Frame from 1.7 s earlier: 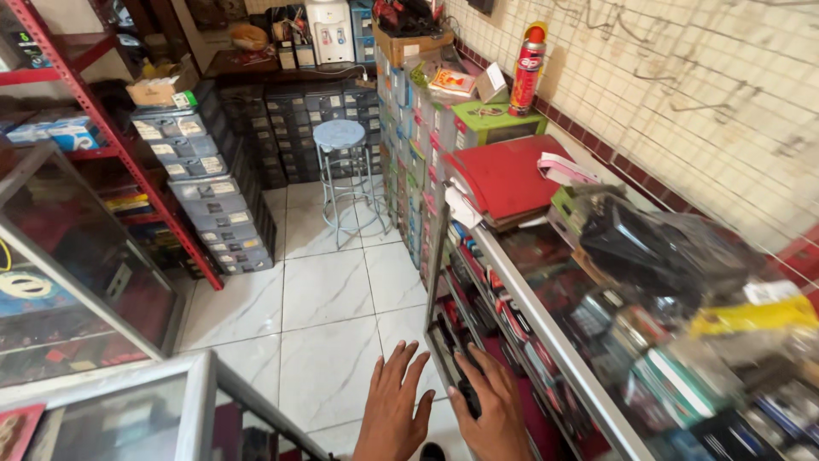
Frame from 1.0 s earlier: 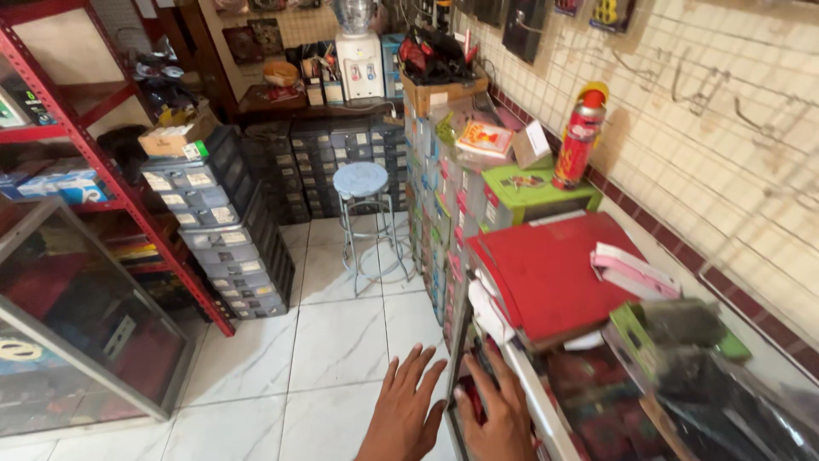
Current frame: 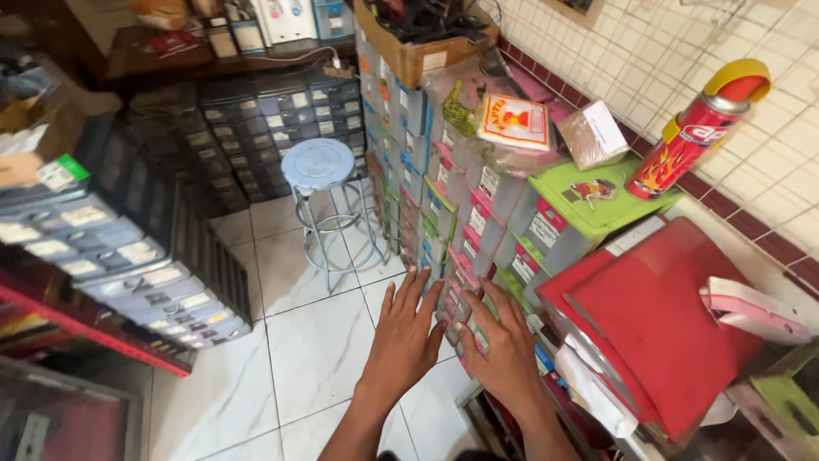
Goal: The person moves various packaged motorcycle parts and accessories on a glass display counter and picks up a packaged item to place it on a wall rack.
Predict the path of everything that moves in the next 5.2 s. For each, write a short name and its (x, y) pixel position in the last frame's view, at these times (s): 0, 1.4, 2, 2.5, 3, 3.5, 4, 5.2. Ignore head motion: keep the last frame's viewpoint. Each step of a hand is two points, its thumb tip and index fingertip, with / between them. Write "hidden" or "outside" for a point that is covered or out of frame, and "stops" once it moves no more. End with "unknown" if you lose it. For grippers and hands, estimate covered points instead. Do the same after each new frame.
blister pack of yellow roller weights: hidden hidden hidden (694, 8) outside outside (510, 132) (270, 253)
left hand: (440, 327)/(438, 282) (522, 118)/(543, 89) unknown
right hand: (462, 329)/(466, 291) (527, 132)/(548, 109) unknown

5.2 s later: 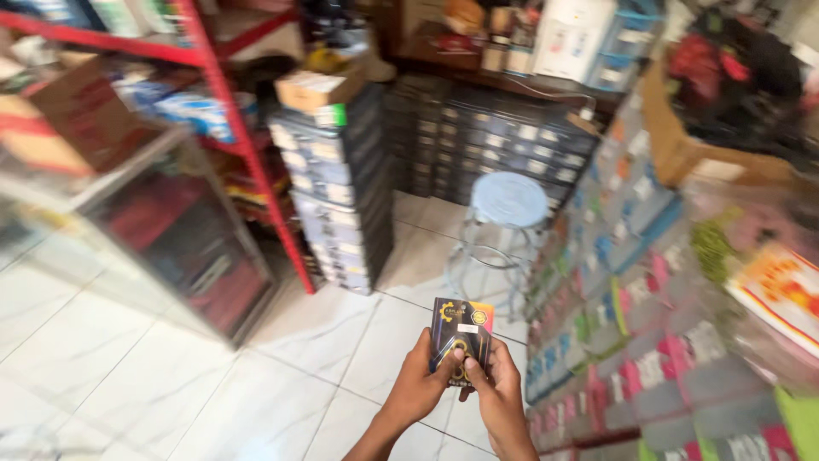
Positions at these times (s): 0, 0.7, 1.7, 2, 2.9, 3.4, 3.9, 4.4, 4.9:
blister pack of yellow roller weights: (461, 341) outside outside outside hidden hidden hidden hidden hidden
left hand: (460, 349)/(452, 343) outside outside outside unknown
right hand: (469, 355)/(471, 338) outside outside outside unknown

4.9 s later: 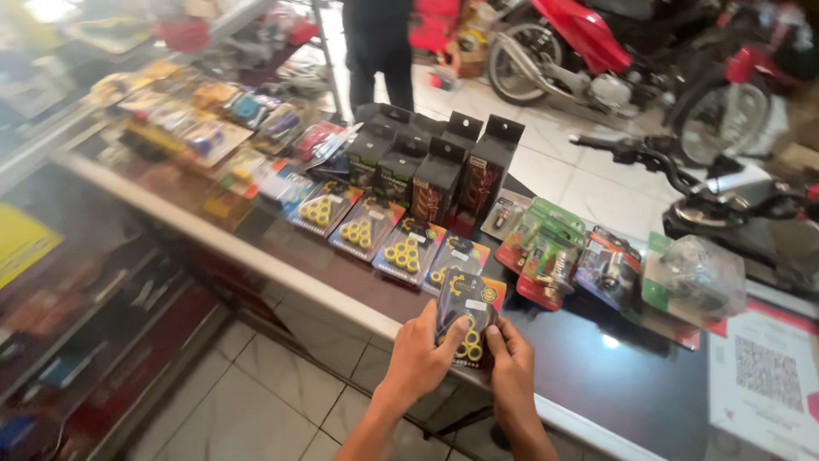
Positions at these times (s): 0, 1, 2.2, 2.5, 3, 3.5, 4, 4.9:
blister pack of yellow roller weights: (468, 319) (492, 278) (481, 270) (485, 273) (481, 270) (484, 268) (485, 268) (473, 261)
left hand: (466, 320)/(452, 319) (430, 284)/(431, 255) (443, 294)/(451, 259) (434, 290)/(448, 257) (427, 292)/(440, 261) (421, 290)/(439, 258) (418, 291)/(438, 259) (417, 296)/(433, 258)
right hand: (493, 327)/(479, 319) (500, 275)/(491, 267) (461, 296)/(474, 256) (452, 312)/(463, 257) (449, 303)/(462, 263) (453, 304)/(467, 267) (455, 304)/(468, 270) (460, 307)/(468, 270)

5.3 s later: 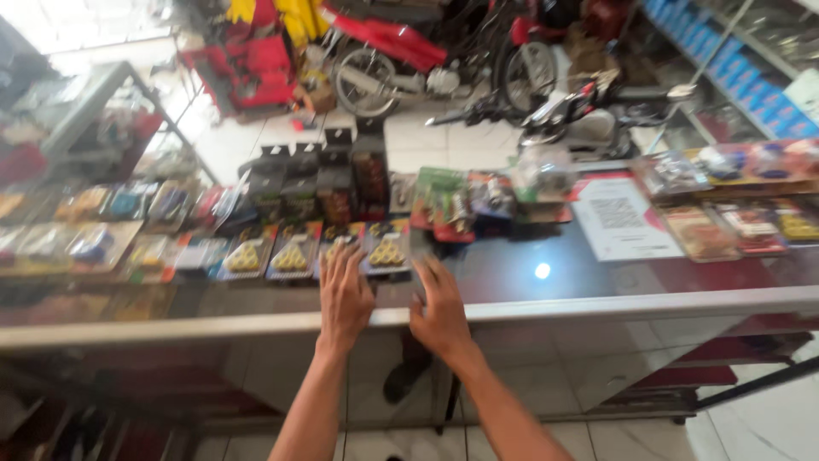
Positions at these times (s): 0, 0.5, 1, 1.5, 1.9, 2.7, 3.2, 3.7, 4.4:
left hand: (361, 271)/(366, 249) (681, 409)/(702, 386) outside outside outside outside outside outside unknown
right hand: (418, 297)/(416, 257) (710, 424)/(724, 398) outside outside outside outside outside outside unknown

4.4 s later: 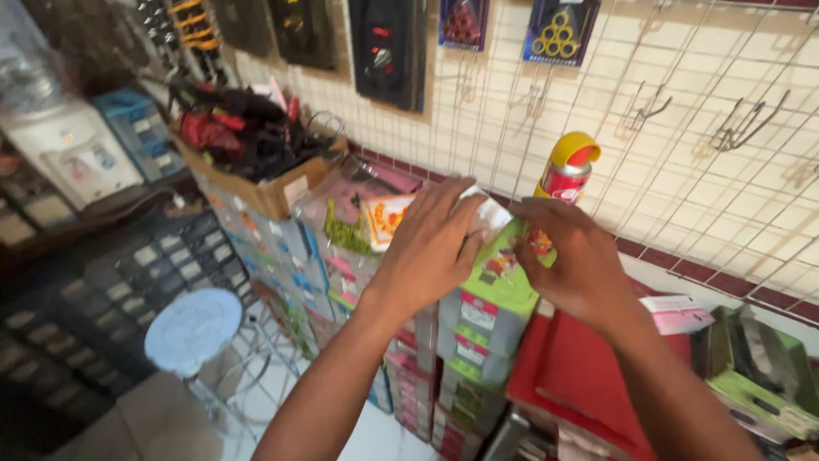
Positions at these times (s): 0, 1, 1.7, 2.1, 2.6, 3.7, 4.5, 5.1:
blister pack of yellow roller weights: (561, 26) (585, 7) (602, 19) (594, 4) (583, 1) (520, 43) (336, 343) outside
left hand: (483, 235)/(482, 197) outside outside outside outside (511, 32)/(525, 22) (333, 347)/(335, 332) outside
right hand: (518, 242)/(518, 213) (573, 56)/(625, 20) (609, 30)/(608, 27) (612, 12)/outside outside (549, 55)/(550, 39) (349, 370)/(354, 344) outside

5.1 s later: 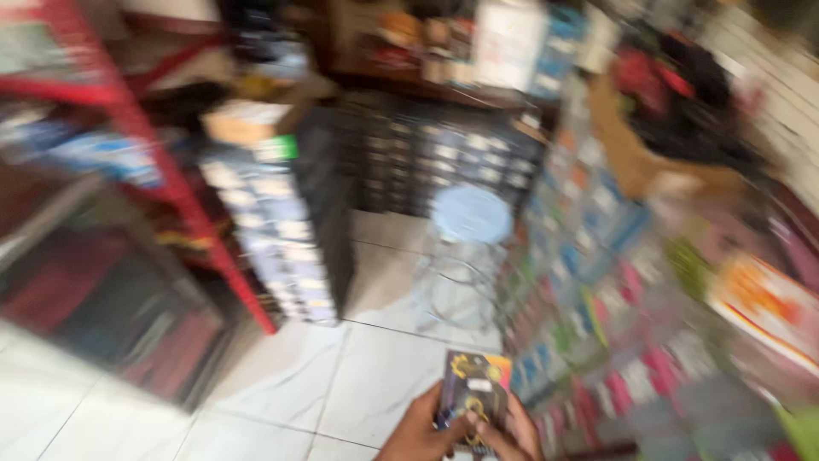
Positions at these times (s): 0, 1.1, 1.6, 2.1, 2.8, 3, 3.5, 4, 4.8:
blister pack of yellow roller weights: (473, 400) outside outside hidden hidden hidden hidden hidden hidden
left hand: (474, 417)/(473, 383) outside outside unknown
right hand: (481, 422)/(487, 383) outside outside outside unknown

